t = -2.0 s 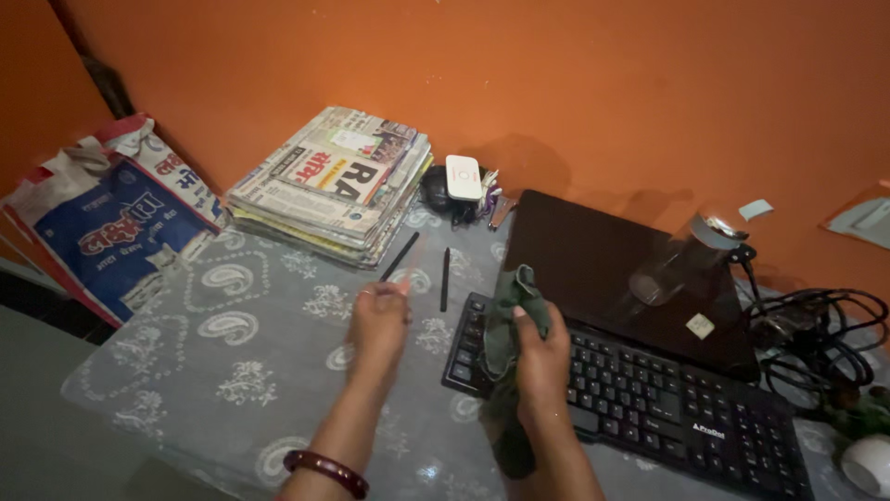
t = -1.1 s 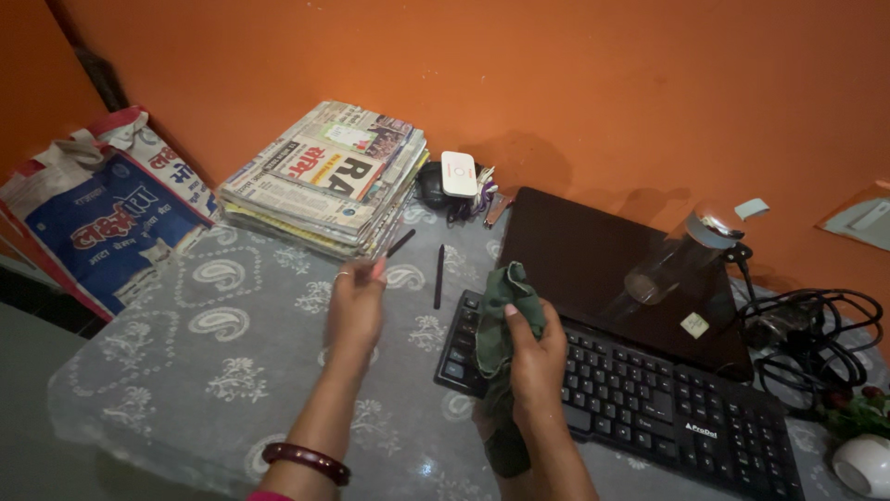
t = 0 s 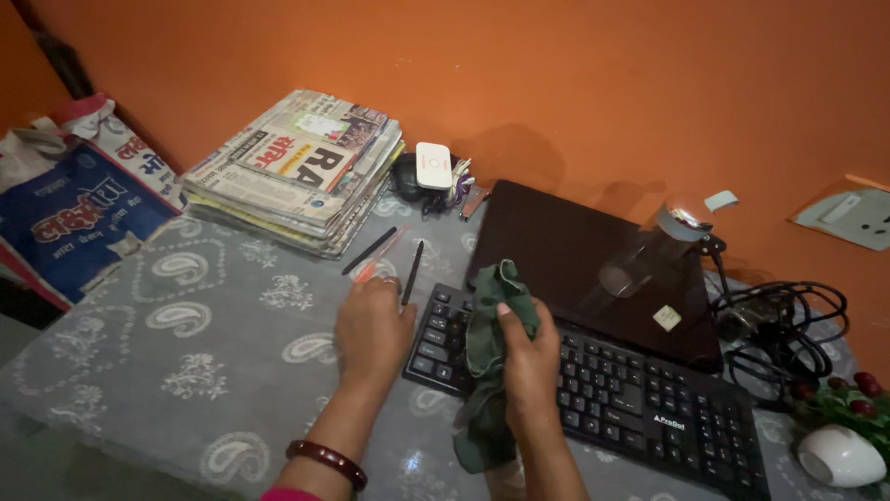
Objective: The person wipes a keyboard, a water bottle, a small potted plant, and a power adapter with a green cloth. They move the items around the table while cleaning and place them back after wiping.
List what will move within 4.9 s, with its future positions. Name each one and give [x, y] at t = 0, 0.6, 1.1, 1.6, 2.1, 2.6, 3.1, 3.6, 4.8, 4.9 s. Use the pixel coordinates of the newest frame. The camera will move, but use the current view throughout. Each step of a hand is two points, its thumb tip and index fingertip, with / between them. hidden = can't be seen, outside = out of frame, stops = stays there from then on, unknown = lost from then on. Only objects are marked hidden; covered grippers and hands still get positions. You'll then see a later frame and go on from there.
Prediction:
green cloth: [488, 348] [488, 354] [492, 346] [481, 330] [489, 334] [479, 335] [489, 327] [512, 350] [468, 326] [472, 330]
black pen: [413, 273] [416, 272] [450, 274] hidden hidden hidden hidden [490, 320] [366, 255] [369, 256]
left hand: [412, 308]/[397, 300] [415, 305]/[401, 298] [444, 291]/[435, 283] [446, 335]/[460, 325] [447, 331]/[466, 324] [452, 312]/[468, 313] [473, 318]/[483, 323] [470, 322]/[491, 326] [355, 280]/[349, 258] [359, 281]/[353, 255]
right hand: [505, 308]/[505, 298] [503, 310]/[502, 300] [510, 305]/[522, 288] [494, 299]/[507, 271] [508, 296]/[516, 276] [488, 309]/[504, 294] [498, 309]/[495, 300] [536, 301]/[549, 287] [481, 302]/[490, 291] [484, 304]/[494, 292]

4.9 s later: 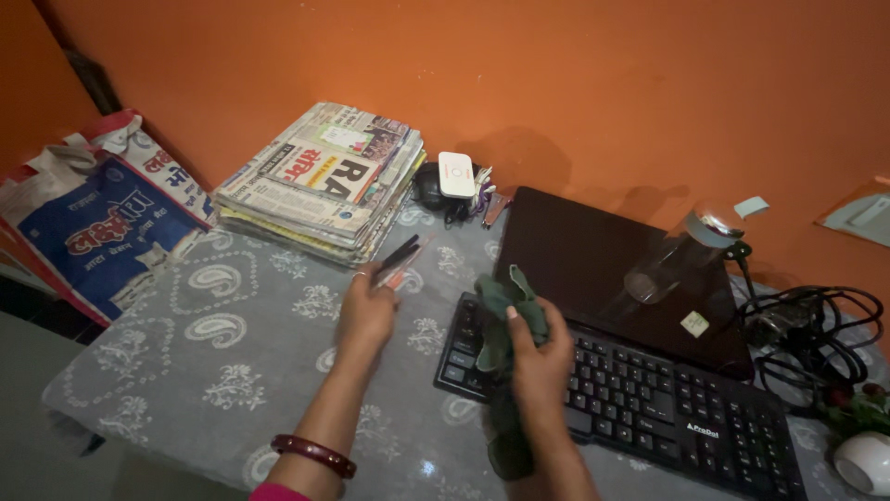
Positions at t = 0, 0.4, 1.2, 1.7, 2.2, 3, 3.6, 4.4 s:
green cloth: [499, 338] [515, 346] [519, 351] [612, 340] [552, 310] [654, 339] [647, 331] [504, 329]
black pen: [395, 264] [400, 258] [389, 243] stops
black pen: [395, 255] [395, 254] [384, 241] stops
clear pen with orange cap: [405, 269] [407, 263] [395, 246] [405, 252] stops
left hand: [385, 289]/[379, 264] [402, 291]/[396, 272] [413, 297]/[390, 268] [488, 314]/[475, 288] [503, 315]/[481, 282] [500, 341]/[482, 293] [515, 409]/[477, 314] [447, 316]/[393, 272]
right hand: [512, 313]/[521, 300] [528, 315]/[536, 304] [536, 316]/[542, 304] [635, 324]/[667, 305] [532, 358]/[539, 323] [593, 372]/[640, 344] [610, 392]/[635, 344] [538, 373]/[523, 340]

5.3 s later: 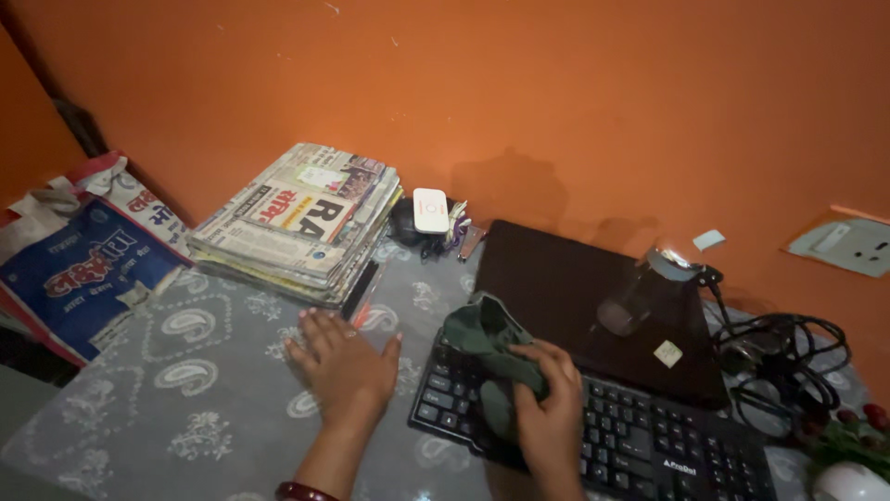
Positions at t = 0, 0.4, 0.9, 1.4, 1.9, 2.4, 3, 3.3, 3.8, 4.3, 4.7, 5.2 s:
green cloth: [491, 351] [485, 357] [485, 356] [510, 355] [638, 388] [624, 397] [508, 413] [679, 441] [481, 381] [620, 396] [475, 396] [681, 427]
left hand: [395, 335]/[329, 311] [404, 335]/[337, 308] [414, 333]/[373, 299] [419, 326]/[380, 297] [420, 327]/[381, 297] [436, 319]/[395, 291] [486, 402]/[447, 359] [496, 421]/[452, 357] [483, 436]/[462, 346] [473, 450]/[456, 335] [479, 434]/[456, 332] [479, 458]/[458, 337]
right hand: [521, 383]/[517, 352] [515, 390]/[511, 355] [514, 390]/[509, 355] [541, 393]/[538, 354] [647, 401]/[666, 382] [642, 399]/[659, 382] [518, 431]/[513, 384] [692, 448]/[701, 418] [490, 425]/[482, 373] [624, 417]/[640, 386] [486, 421]/[471, 386] [696, 429]/[715, 408]

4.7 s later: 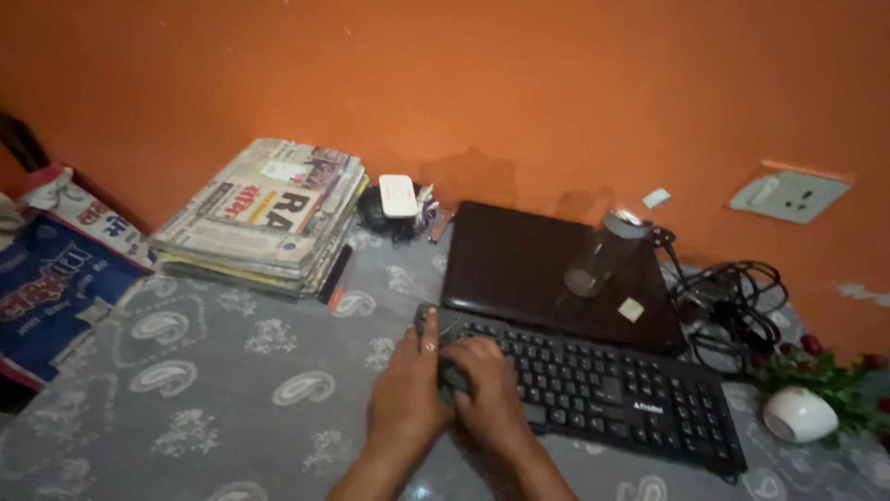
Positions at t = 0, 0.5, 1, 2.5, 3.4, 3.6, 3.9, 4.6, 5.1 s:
green cloth: [452, 365] [645, 374] [457, 364] [463, 337] [458, 322] [457, 325] [456, 368] [471, 408] [473, 339]
left hand: [459, 398]/[428, 305] [460, 419]/[431, 309] [459, 404]/[431, 309] [445, 393]/[422, 309] [440, 399]/[418, 304] [432, 393]/[421, 310] [432, 393]/[416, 309] [428, 385]/[413, 305] [419, 385]/[416, 308]
right hand: [465, 387]/[447, 355] [658, 374]/[673, 353] [472, 381]/[458, 357] [456, 366]/[456, 332] [467, 350]/[462, 315] [463, 355]/[457, 317] [456, 364]/[440, 337] [462, 396]/[456, 387] [468, 362]/[463, 330]

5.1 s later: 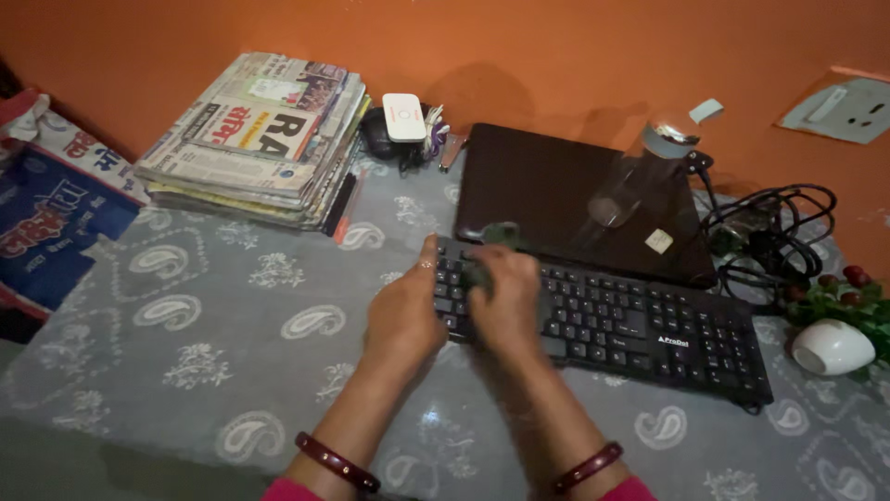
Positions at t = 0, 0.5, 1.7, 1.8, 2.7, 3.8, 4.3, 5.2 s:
green cloth: [487, 267] [553, 302] [610, 335] [608, 344] [654, 353] [671, 318] [648, 325] [699, 364]
left hand: [430, 312]/[426, 234] [449, 310]/[437, 232] [534, 354]/[537, 260] [532, 353]/[537, 259] [599, 368]/[607, 276] [601, 372]/[607, 283] [592, 365]/[603, 286] [617, 372]/[605, 279]
right hand: [481, 291]/[476, 257] [570, 286]/[576, 251] [617, 336]/[596, 310] [600, 341]/[580, 329] [654, 346]/[645, 313] [714, 332]/[695, 288] [657, 328]/[667, 295] [707, 372]/[699, 351]

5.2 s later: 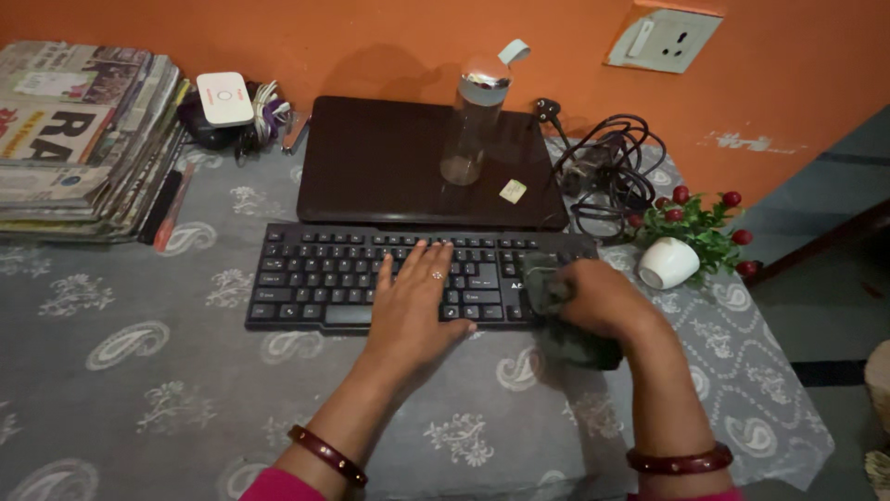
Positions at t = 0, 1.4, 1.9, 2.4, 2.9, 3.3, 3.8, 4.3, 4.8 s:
green cloth: [556, 306] [417, 249] [510, 242] [505, 311] [459, 261] [483, 257] [358, 285] [463, 265] [345, 232]
left hand: [474, 332]/[450, 242] [445, 269]/[422, 237] [466, 332]/[447, 242] [463, 333]/[429, 242] [444, 335]/[407, 241] [428, 340]/[395, 232] [368, 325]/[336, 228] [319, 339]/[271, 241] [292, 334]/[257, 242]
right hand: [563, 312]/[557, 293] [452, 302]/[431, 237] [522, 271]/[531, 213] [523, 321]/[508, 283] [482, 298]/[475, 258] [502, 281]/[500, 242] [369, 325]/[358, 280] [458, 289]/[477, 252] [342, 267]/[349, 217]

